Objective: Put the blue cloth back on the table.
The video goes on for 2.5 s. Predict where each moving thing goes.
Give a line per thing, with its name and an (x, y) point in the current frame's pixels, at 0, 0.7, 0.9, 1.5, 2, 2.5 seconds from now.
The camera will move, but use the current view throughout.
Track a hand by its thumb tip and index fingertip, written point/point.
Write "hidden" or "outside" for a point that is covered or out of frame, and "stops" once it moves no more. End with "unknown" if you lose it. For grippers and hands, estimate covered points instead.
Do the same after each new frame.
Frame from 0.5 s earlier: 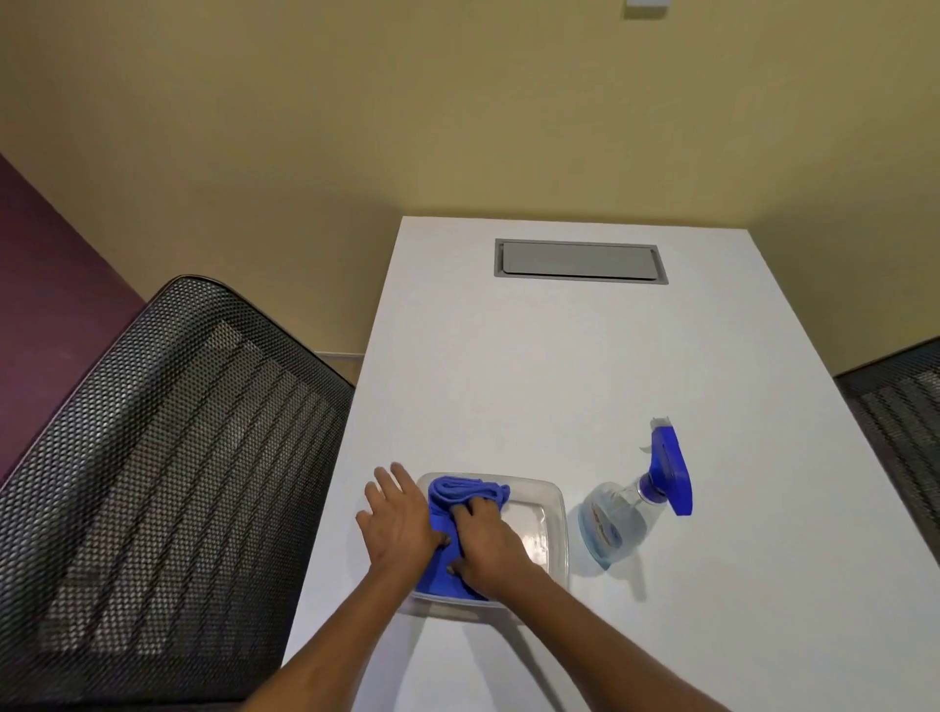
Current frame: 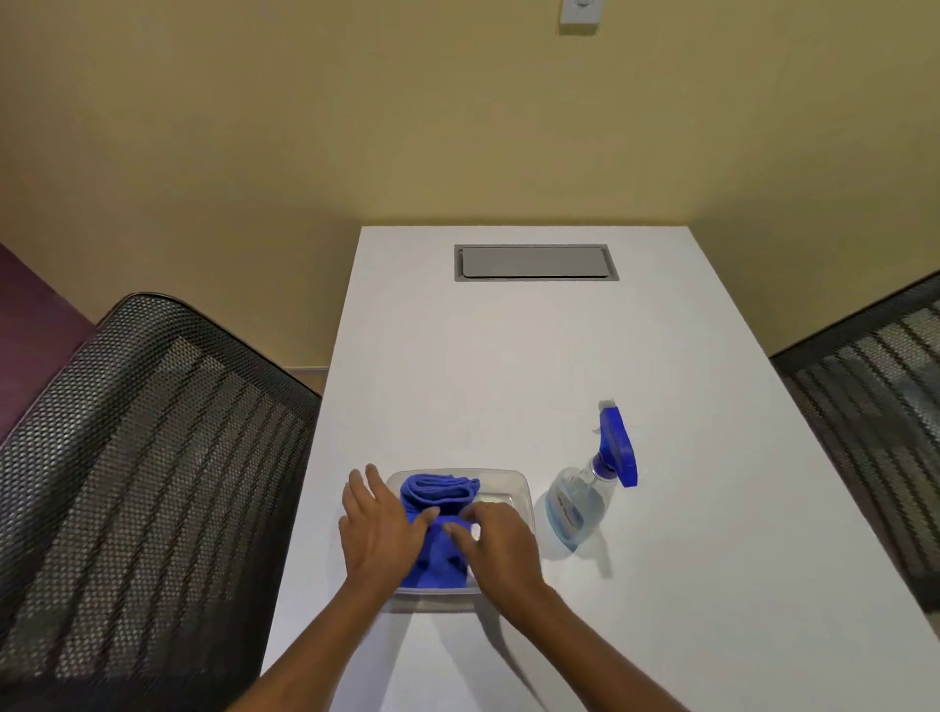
clear spray bottle with blue trigger: (586, 492) (590, 488) (594, 484) (542, 498) (515, 497) (518, 499)
left hand: (436, 507)/(366, 469) (437, 527)/(388, 483) (439, 528)/(390, 485) (432, 535)/(389, 482) (440, 546)/(401, 488) (443, 547)/(404, 484)
right hand: (447, 522)/(459, 528) (565, 488)/(601, 481) (578, 480)/(607, 478) (525, 494)/(552, 493) (492, 499)/(520, 505) (487, 521)/(547, 501)

